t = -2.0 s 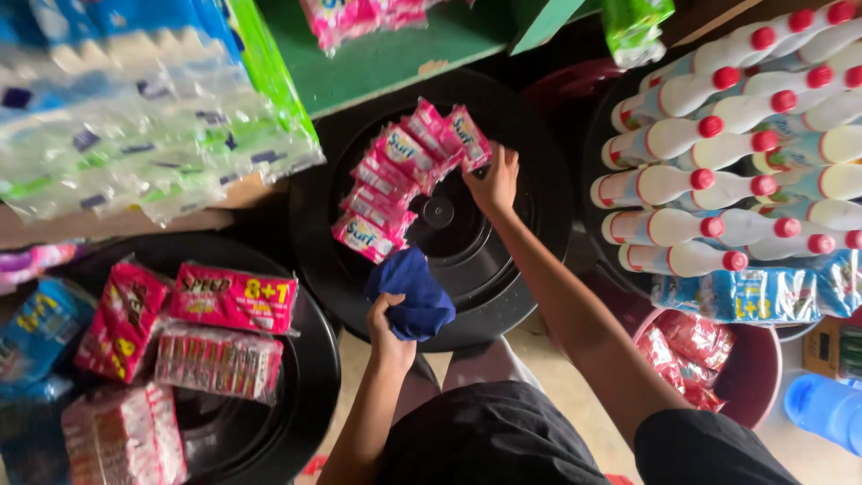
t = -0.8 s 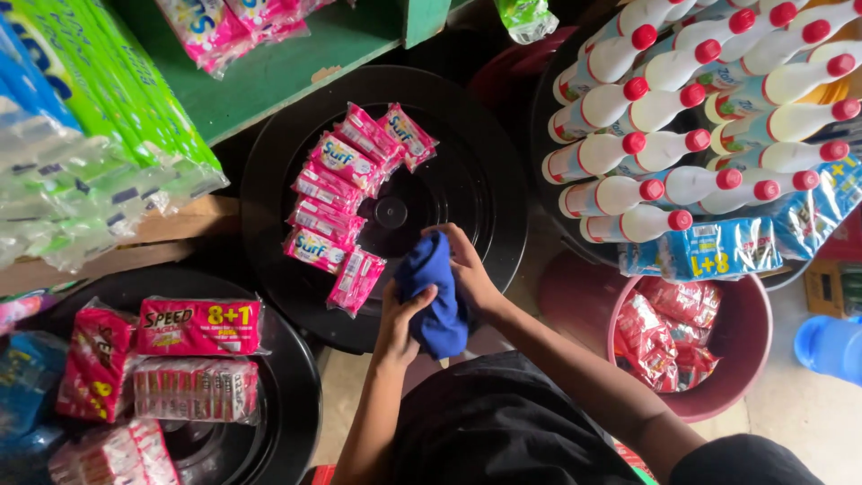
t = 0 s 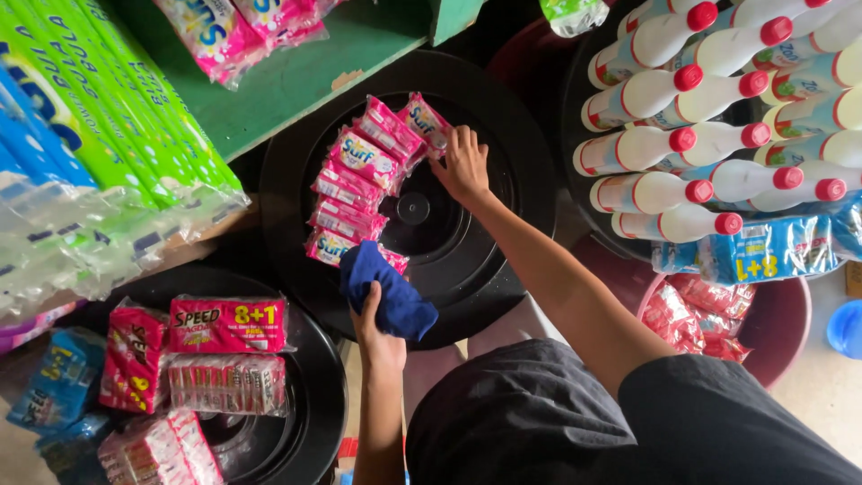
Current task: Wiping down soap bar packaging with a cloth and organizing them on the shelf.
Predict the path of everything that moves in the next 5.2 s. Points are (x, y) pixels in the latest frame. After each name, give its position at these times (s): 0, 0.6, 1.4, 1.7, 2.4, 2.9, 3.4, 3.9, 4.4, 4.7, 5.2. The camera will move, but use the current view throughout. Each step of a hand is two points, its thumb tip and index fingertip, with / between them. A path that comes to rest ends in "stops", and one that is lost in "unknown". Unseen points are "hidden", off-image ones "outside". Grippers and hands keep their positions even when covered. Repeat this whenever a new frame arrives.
blue cloth: (388, 291) (395, 304) (388, 322) (407, 309) (577, 293) (562, 255) (538, 306) (550, 369) (555, 332) (575, 325) (559, 324)
pink Surf soap bar: (427, 123) (429, 143) (455, 129) (517, 145) (545, 241) (544, 321) (507, 306) (473, 269) (456, 265) (455, 244) (468, 274)
left hand: (375, 285)/(362, 275) (389, 288)/(371, 278) (373, 337)/(372, 310) (393, 295)/(382, 283) (562, 311)/(593, 291) (566, 297)/(590, 271) (532, 336)/(540, 316) (546, 395)/(562, 370) (539, 351)/(568, 325) (561, 351)/(578, 318) (543, 336)/(566, 316)
right hand: (429, 165)/(447, 139) (426, 173)/(446, 133) (449, 153)/(472, 129) (518, 166)/(544, 126) (578, 209)/(517, 205) (617, 229)/(520, 250) (562, 215)/(469, 249) (587, 236)/(472, 258) (588, 230)/(497, 252) (597, 224)/(495, 230) (588, 223)/(548, 295)

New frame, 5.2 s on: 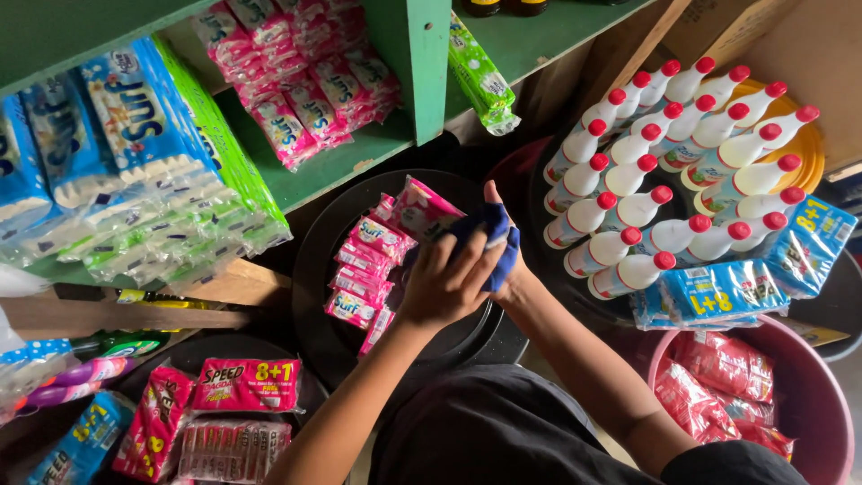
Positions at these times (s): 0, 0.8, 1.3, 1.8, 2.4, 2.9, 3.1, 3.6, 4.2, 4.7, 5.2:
blue cloth: (493, 244) (422, 204) (477, 221) (539, 211) (501, 190) (425, 230) (413, 238) (415, 231) (448, 267) (299, 247) (315, 283)
pink Surf soap bar: (431, 213) (450, 244) (487, 241) (550, 239) (542, 243) (474, 253) (440, 233) (435, 267) (395, 234) (366, 239) (337, 125)
left hand: (487, 260)/(493, 232) (436, 220)/(425, 197) (489, 240)/(484, 210) (547, 234)/(541, 210) (521, 212)/(513, 188) (457, 231)/(421, 210) (449, 241)/(419, 222) (424, 250)/(422, 225) (459, 289)/(450, 260) (313, 231)/(294, 225) (336, 274)/(308, 265)
right hand: (501, 179)/(483, 224) (483, 185)/(428, 210) (500, 183)/(466, 210) (561, 190)/(517, 207) (572, 189)/(516, 206) (484, 183)/(450, 217) (452, 182)/(440, 205) (444, 186)/(397, 222) (441, 190)/(369, 202) (387, 242)/(383, 238) (353, 147)/(367, 150)

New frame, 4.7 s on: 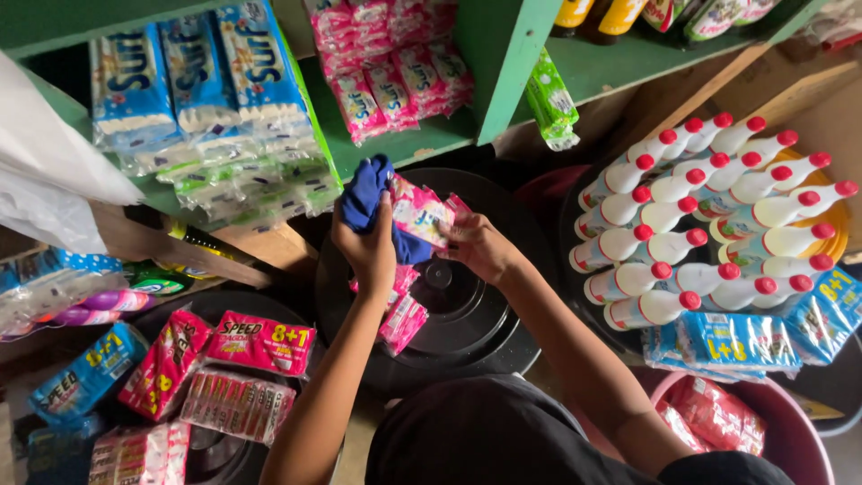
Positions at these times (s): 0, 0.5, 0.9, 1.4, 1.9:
blue cloth: (373, 206) (375, 244) (373, 254) (368, 272) (372, 355)
pink Surf soap bar: (423, 216) (404, 114) (399, 97) (393, 96) hidden
left hand: (389, 194)/(372, 186) (396, 239)/(373, 227) (391, 255)/(373, 242) (383, 267)/(361, 258) (345, 355)/(359, 343)
right hand: (441, 223)/(437, 219) (414, 136)/(424, 143) (405, 114)/(423, 127) (386, 133)/(395, 111) (436, 267)/(430, 255)

